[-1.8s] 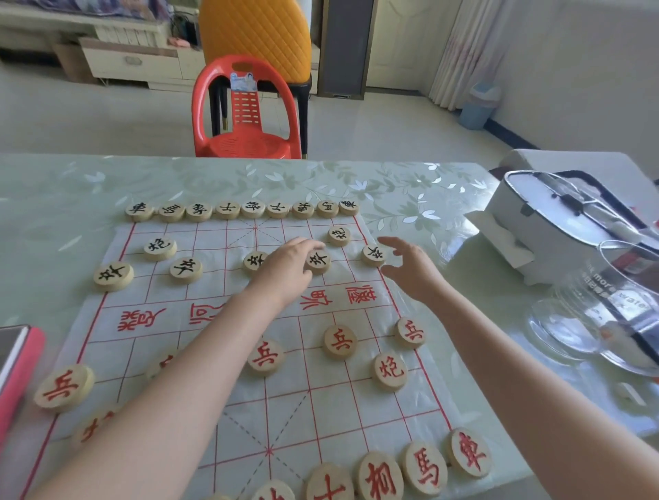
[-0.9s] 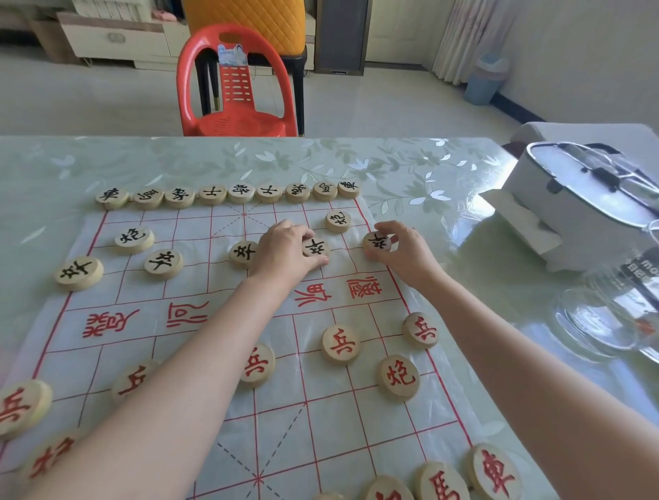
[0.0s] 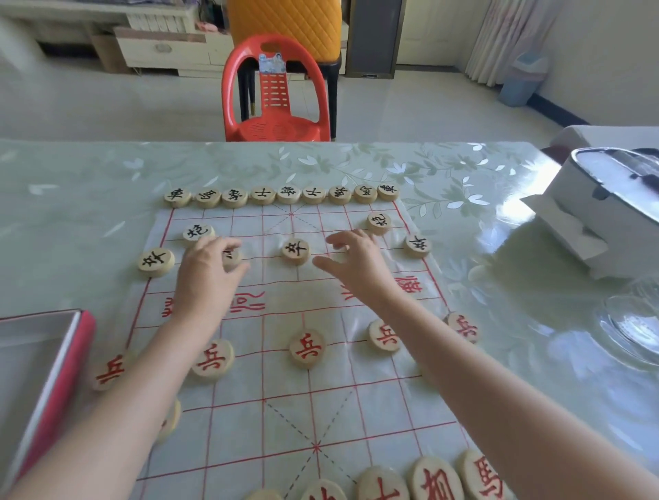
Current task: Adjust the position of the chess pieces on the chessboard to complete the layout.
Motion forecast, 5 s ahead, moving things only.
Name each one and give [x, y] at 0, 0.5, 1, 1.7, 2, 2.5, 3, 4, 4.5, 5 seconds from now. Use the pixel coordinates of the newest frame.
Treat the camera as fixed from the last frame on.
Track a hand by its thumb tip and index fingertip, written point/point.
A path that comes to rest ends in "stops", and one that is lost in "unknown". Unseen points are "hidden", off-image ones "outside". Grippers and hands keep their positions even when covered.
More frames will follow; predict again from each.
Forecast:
left hand: [247, 261]/[240, 244] [246, 250]/[226, 242] [247, 261]/[224, 237] [227, 267]/[229, 231] [226, 266]/[229, 231] [182, 252]/[189, 228] [168, 261]/[178, 240] [161, 274]/[155, 240] [159, 273]/[156, 241] [161, 270]/[150, 239]
right hand: [314, 256]/[327, 237] [285, 250]/[304, 234] [278, 255]/[306, 233] [288, 260]/[300, 233] [283, 261]/[299, 234] [244, 250]/[255, 227] [176, 234]/[211, 219] [178, 241]/[203, 210] [184, 241]/[201, 215] [184, 233]/[202, 207]

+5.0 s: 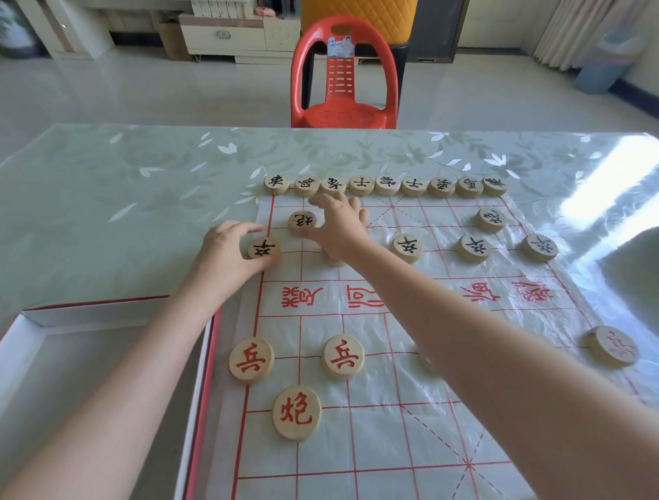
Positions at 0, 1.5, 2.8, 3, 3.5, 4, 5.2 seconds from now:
wooden chess piece, black 卒 soldier: [264, 250] [251, 255] stops
wooden chess piece, black 車 chariot: [494, 186] [494, 186] [494, 186] [498, 183] [496, 185] [505, 175] hidden
wooden chess piece, black 馬 horse: [470, 187] [470, 187] [478, 185] [480, 186] [482, 185] [486, 184] [482, 180]
left hand: [279, 259]/[265, 226] [452, 288]/[468, 280] [458, 192]/[469, 190] [455, 190]/[468, 193] [460, 193]/[479, 183] [464, 197]/[480, 179] [399, 190]/[414, 175]
right hand: [297, 223]/[310, 196] [480, 224]/[491, 208] [496, 190]/[495, 164] [482, 185]/[504, 173] [485, 187]/[492, 173] [495, 173]/[500, 167] [438, 187]/[442, 168]

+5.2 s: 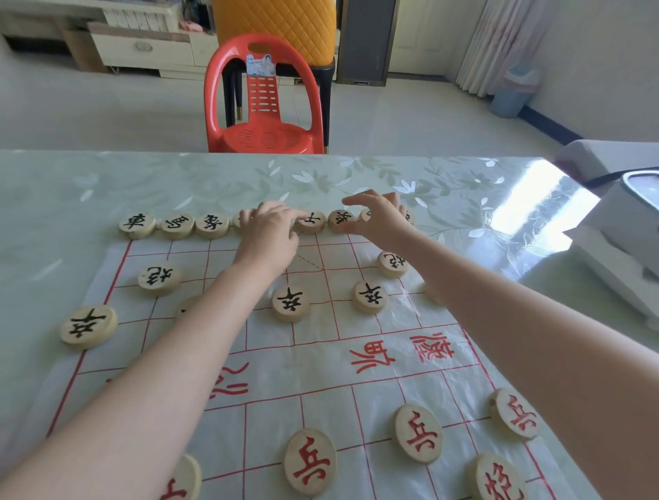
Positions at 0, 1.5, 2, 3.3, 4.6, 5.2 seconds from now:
left hand: [289, 227]/[307, 209] [246, 223]/[260, 194] [263, 228]/[262, 196] [270, 228]/[240, 212] [222, 229]/[217, 203] [226, 231]/[218, 205]
right hand: [335, 222]/[341, 199] [307, 223]/[302, 192] [311, 223]/[308, 196] [303, 226]/[310, 204] [271, 224]/[272, 195] [276, 227]/[276, 200]

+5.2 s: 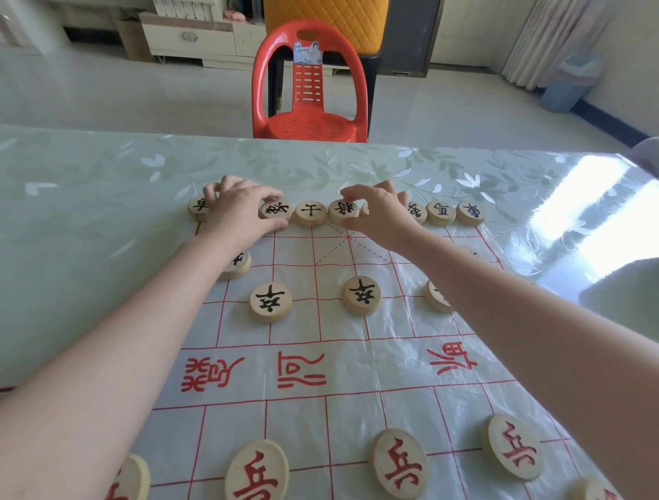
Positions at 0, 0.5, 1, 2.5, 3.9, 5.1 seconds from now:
wooden chess piece, black 車 chariot: [198, 207] [198, 207] [198, 207] [212, 206] stops
left hand: [290, 218]/[282, 191] [279, 218]/[284, 180] [284, 219]/[275, 194] [202, 207]/[199, 181] [213, 212]/[198, 195] [214, 214]/[199, 190]
right hand: [341, 216]/[341, 189] [341, 217]/[339, 188] [341, 216]/[342, 189] [245, 206]/[251, 185] [228, 210]/[240, 184] [228, 211]/[237, 189]

